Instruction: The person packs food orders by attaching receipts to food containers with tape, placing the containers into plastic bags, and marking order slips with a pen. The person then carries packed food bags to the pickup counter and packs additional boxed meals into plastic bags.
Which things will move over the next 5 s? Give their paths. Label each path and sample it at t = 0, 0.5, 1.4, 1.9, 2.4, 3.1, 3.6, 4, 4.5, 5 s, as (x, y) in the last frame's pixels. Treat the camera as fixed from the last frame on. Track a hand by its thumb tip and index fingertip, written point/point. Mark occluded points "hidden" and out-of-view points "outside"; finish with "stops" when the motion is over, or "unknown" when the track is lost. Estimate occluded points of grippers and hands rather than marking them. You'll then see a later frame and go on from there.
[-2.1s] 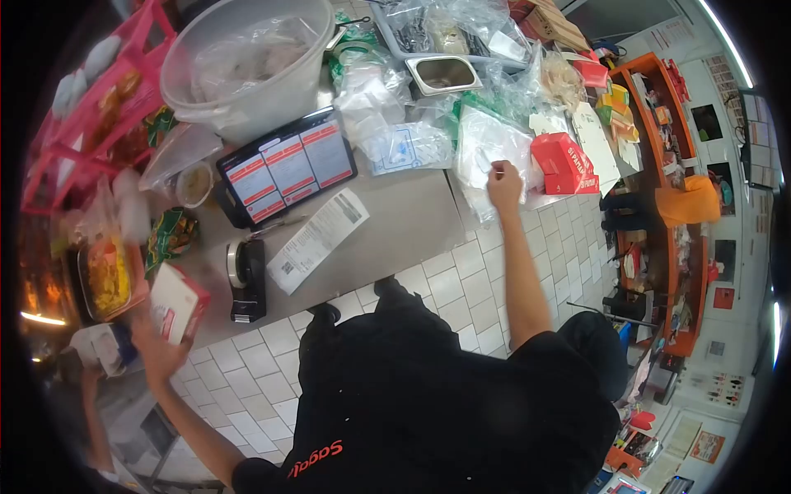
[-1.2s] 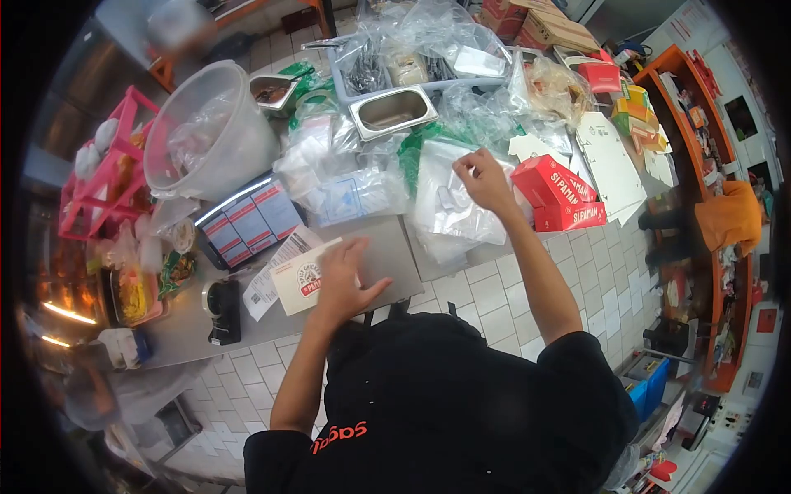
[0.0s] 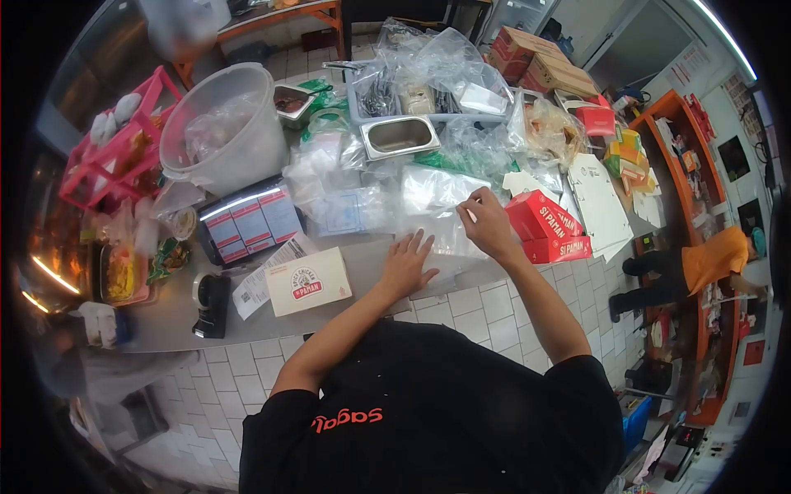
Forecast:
cream and red food box: (308, 282) (308, 282) (308, 282) (308, 282) (308, 282) (308, 282) (308, 282) (308, 282) (292, 234) (319, 304)
clear plastic bag: (442, 210) (480, 190) (462, 328) (336, 402) (338, 411) (335, 401) (382, 359) (279, 368) (236, 335) (311, 293)
left hand: (435, 271)/(430, 239) (383, 265)/(443, 206) (397, 304)/(404, 294) (349, 393)/(357, 376) (270, 354)/(268, 351) (313, 371)/(302, 373) (313, 325)/(331, 302) (230, 371)/(221, 351) (215, 328)/(217, 289) (269, 307)/(279, 268)
right hand: (463, 208)/(465, 205) (583, 147)/(573, 151) (542, 306)/(536, 302) (340, 415)/(354, 416) (420, 450)/(429, 454) (378, 405)/(386, 396) (460, 385)/(460, 369) (349, 386)/(314, 345) (282, 275)/(264, 183) (325, 325)/(297, 279)

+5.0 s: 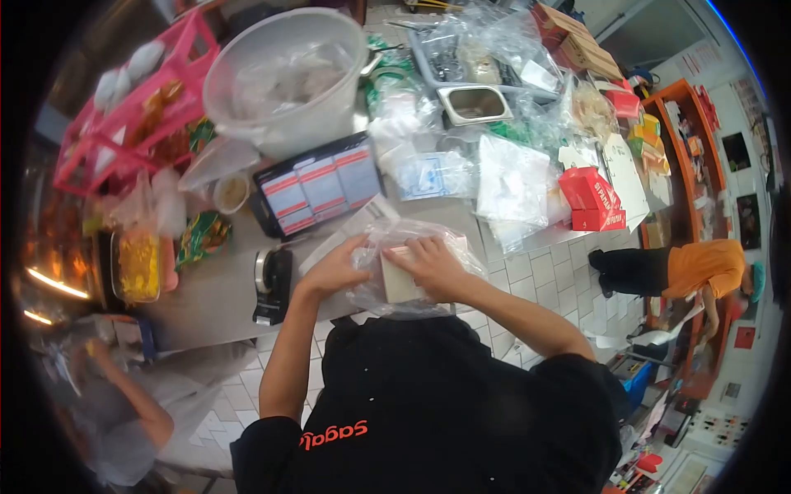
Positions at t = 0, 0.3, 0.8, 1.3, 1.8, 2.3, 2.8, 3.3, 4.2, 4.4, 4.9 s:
cream and red food box: (408, 272) (432, 236) (432, 236) (432, 236) (432, 236) (432, 236) (432, 236) (431, 243) (430, 258) (435, 258) (247, 360)
clear plastic bag: (414, 262) (452, 239) (466, 187) (450, 199) (459, 202) (466, 197) (423, 240) (430, 269) (437, 291) (450, 317) (169, 453)
left hand: (372, 281)/(372, 237) (367, 251)/(384, 222) (441, 223)/(421, 185) (417, 219)/(405, 182) (413, 206)/(398, 177) (430, 220)/(367, 157) (393, 306)/(335, 213) (372, 329)/(309, 230) (346, 271)/(297, 241) (388, 318)/(275, 230) unknown
right hand: (421, 294)/(394, 248) (533, 274)/(511, 248) (543, 73)/(549, 64) (547, 66)/(552, 66) (576, 57)/(573, 57) (612, 60)/(611, 55) (371, 265)/(361, 259) (391, 269)/(374, 261) (528, 261)/(528, 226) (557, 244)/(565, 236) unknown

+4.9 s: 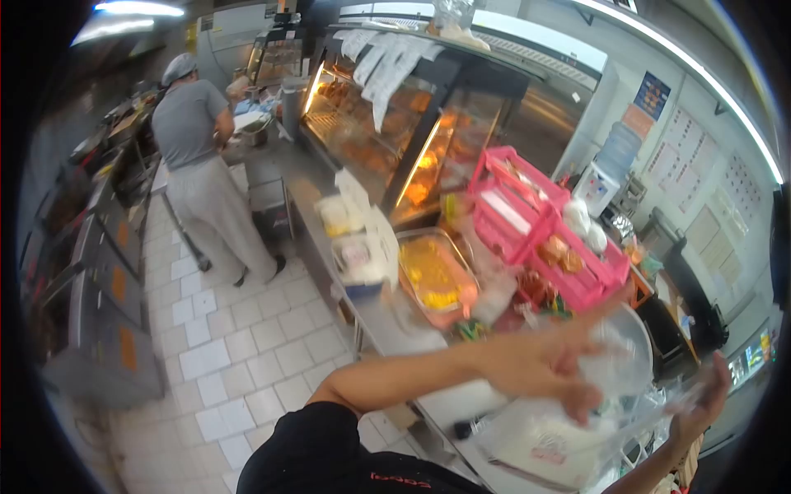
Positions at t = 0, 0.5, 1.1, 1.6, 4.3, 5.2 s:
cream and red food box: (550, 447) (411, 366) (406, 329) (448, 350) (422, 340) (422, 340)
clear plastic bag: (562, 435) (416, 338) (394, 287) (449, 319) hidden (409, 315)
left hand: (594, 396)/(615, 292) (435, 337)/(495, 296) (373, 228)/(429, 217) (328, 107)/(346, 95) unknown
right hand: (675, 401)/(718, 357) (462, 344)/(477, 337) (470, 313)/(474, 310) (501, 310)/(496, 309) unknown

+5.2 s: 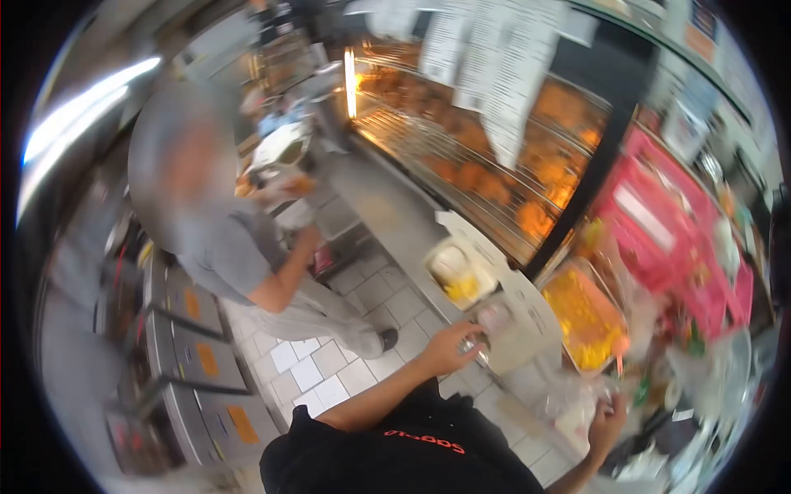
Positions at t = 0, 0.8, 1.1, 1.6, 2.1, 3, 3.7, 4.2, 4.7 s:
clear plastic bag: (575, 408) (588, 400) (584, 403) (582, 393) (579, 394) (573, 393) hidden hidden hidden
left hand: (480, 346)/(482, 328) (528, 222)/(530, 199) (516, 93)/(502, 60) (551, 45)/outside (508, 26)/outside (467, 18)/outside (413, 23)/(389, 7) (450, 80)/(450, 27) (474, 97)/(480, 28)
right hand: (602, 403)/(607, 399) (626, 390)/(632, 388) (624, 392)/(630, 393) (617, 384)/(622, 388) (614, 377)/(616, 383) (606, 379)/(610, 383) (605, 373)/(614, 380) (606, 383)/(615, 388) (606, 399)/(607, 404)

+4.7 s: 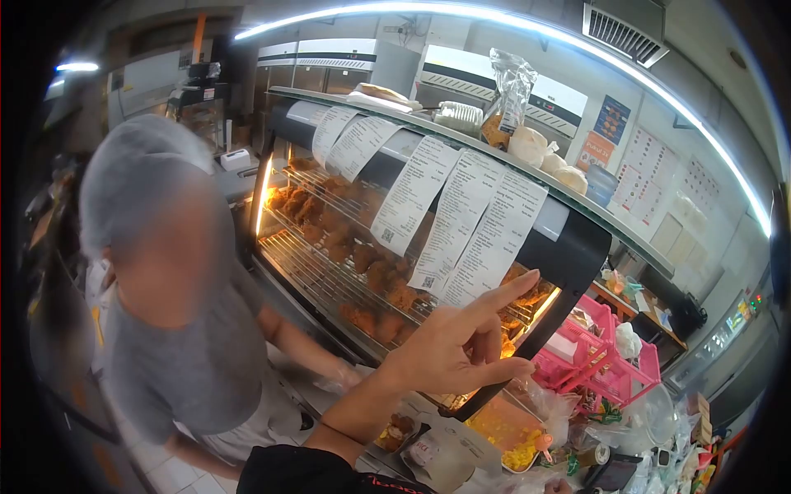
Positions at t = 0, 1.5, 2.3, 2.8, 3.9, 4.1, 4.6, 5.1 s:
clear plastic bag: hidden outside outside outside (548, 493) (543, 491) (543, 486) (545, 493)
right hand: (550, 482)/(552, 484) (563, 475)/(567, 470) outside outside outside/(569, 488) outside/(572, 480) outside/(564, 476) outside/(565, 484)

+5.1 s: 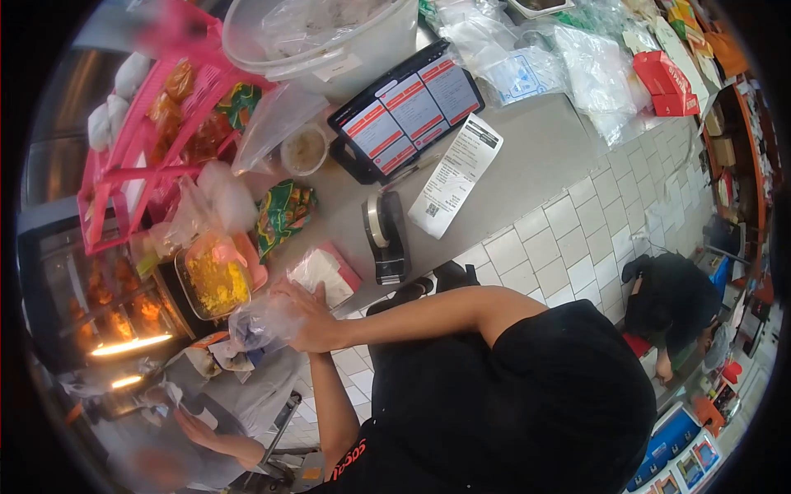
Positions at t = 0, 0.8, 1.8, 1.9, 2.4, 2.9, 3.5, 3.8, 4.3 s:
cream and red food box: (324, 275) (324, 275) (332, 324) (327, 335) (311, 330) (303, 329) (351, 291) (314, 300) (390, 327)
clear plastic bag: (282, 309) (305, 289) (306, 299) (289, 301) (266, 312) (256, 304) (309, 282) (271, 312) (342, 343)
left hand: (331, 306)/(310, 291) (342, 265)/(325, 243) unknown
right hand: (283, 339)/(272, 296) (351, 322)/(324, 294) (351, 337)/(316, 318) (351, 344)/(313, 333) (338, 352)/(301, 382) (328, 348)/(294, 379) (330, 336)/(321, 272) (368, 351)/(319, 272) (382, 315)/(344, 290)

